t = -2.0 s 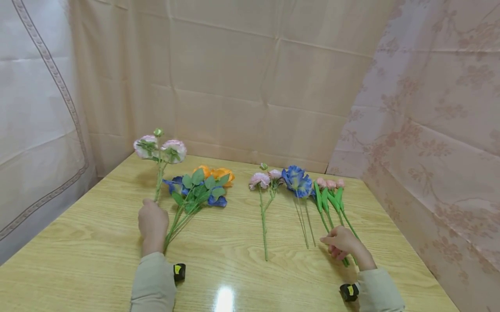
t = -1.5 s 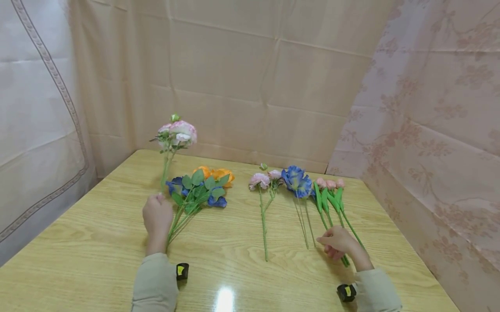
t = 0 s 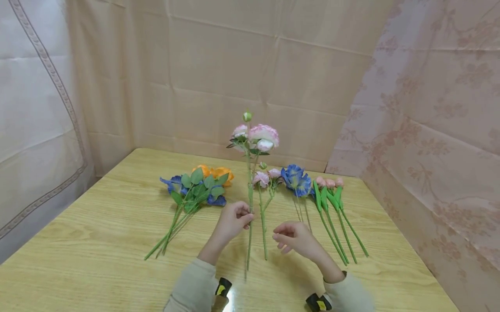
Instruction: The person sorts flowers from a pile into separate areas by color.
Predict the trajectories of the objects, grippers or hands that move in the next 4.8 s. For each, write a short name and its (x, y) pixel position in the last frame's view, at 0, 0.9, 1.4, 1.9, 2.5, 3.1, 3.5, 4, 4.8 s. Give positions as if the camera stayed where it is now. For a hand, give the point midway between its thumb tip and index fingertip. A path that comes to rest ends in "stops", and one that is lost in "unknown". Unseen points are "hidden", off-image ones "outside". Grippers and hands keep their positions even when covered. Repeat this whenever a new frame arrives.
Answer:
pink peony stem: (251, 172) (258, 178) (263, 183) (270, 188) (271, 194) stops
left hand: (253, 216) (263, 225) (266, 225) (265, 229) (263, 232) (258, 238) (235, 226) (201, 213) (193, 213)
right hand: (275, 234) (261, 241) (264, 235) (270, 229) stops

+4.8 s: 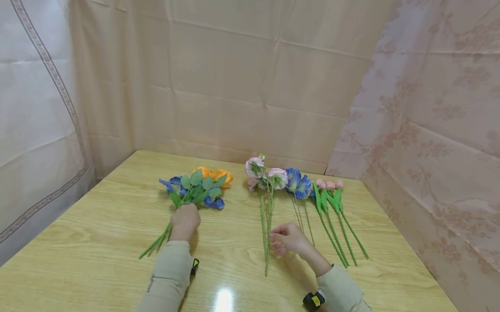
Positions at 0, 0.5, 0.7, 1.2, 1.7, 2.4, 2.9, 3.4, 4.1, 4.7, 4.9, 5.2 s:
blue iris stem: (211, 203) (208, 202) (208, 203) (206, 203) (205, 202) (206, 203) (198, 186) (207, 181) (233, 177) (257, 186) stops
left hand: (193, 215) (190, 215) (190, 219) (191, 218) (190, 208) (188, 211) (193, 206) (206, 198) (234, 195) (259, 207) stops
right hand: (272, 235) (271, 237) (270, 237) (270, 237) (270, 239) (269, 240) (269, 240) (268, 240) (258, 231) (250, 238) (252, 239) (257, 234)

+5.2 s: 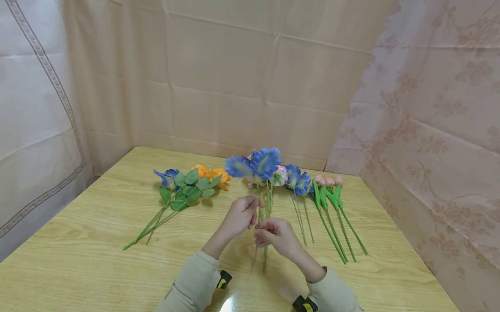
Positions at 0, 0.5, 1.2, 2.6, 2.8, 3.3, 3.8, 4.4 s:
blue iris stem: (258, 179) (294, 167) (307, 170) (306, 182) stops
left hand: (262, 204) (257, 208) (254, 212) (253, 216) (254, 216) (239, 207) (193, 205) (175, 213)
right hand: (257, 230) (286, 211) (303, 203) (305, 217) (304, 218) (305, 213) (299, 213) (297, 216)

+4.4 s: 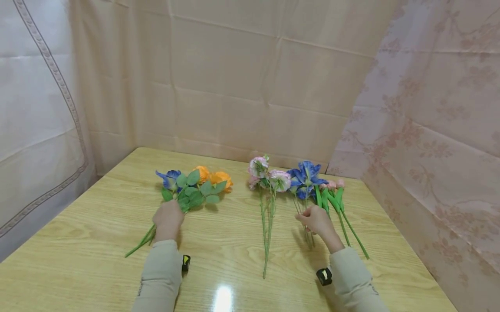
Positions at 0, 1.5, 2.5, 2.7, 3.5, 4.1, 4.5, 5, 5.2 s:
orange rose with leaves: (191, 203) (204, 172) (235, 167) (235, 168) (235, 168) (233, 187) (232, 198) stops
left hand: (177, 214) (203, 192) (237, 202) (237, 202) (227, 197) (228, 200) (229, 202) stops
right hand: (299, 219) (284, 220) (236, 235) (235, 236) (233, 224) (236, 230) (237, 237) stops

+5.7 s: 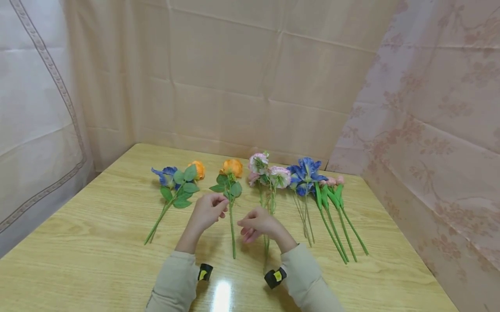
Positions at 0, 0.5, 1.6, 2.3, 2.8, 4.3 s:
orange rose with leaves: (177, 194) (177, 194) (177, 194) (180, 194) (181, 179) (240, 189)
left hand: (230, 203) (222, 203) (172, 206) (171, 209) (177, 206) (242, 210)
right hand: (239, 226) (262, 221) (274, 222) (272, 224) (270, 225) (249, 235)

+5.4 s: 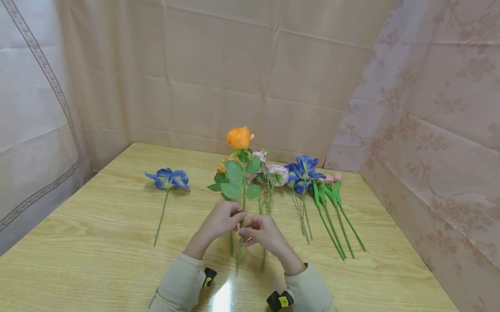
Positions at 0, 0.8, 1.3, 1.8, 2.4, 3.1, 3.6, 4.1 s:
orange rose with leaves: (244, 188) (238, 187) (237, 192) (237, 194) (240, 199) stops
left hand: (246, 216) (237, 223) (237, 225) (237, 227) (238, 227) (222, 215) (191, 204) (176, 207)
right hand: (241, 230) (239, 217) (239, 220) (240, 224) (240, 224) (239, 231) (237, 235) (237, 236)

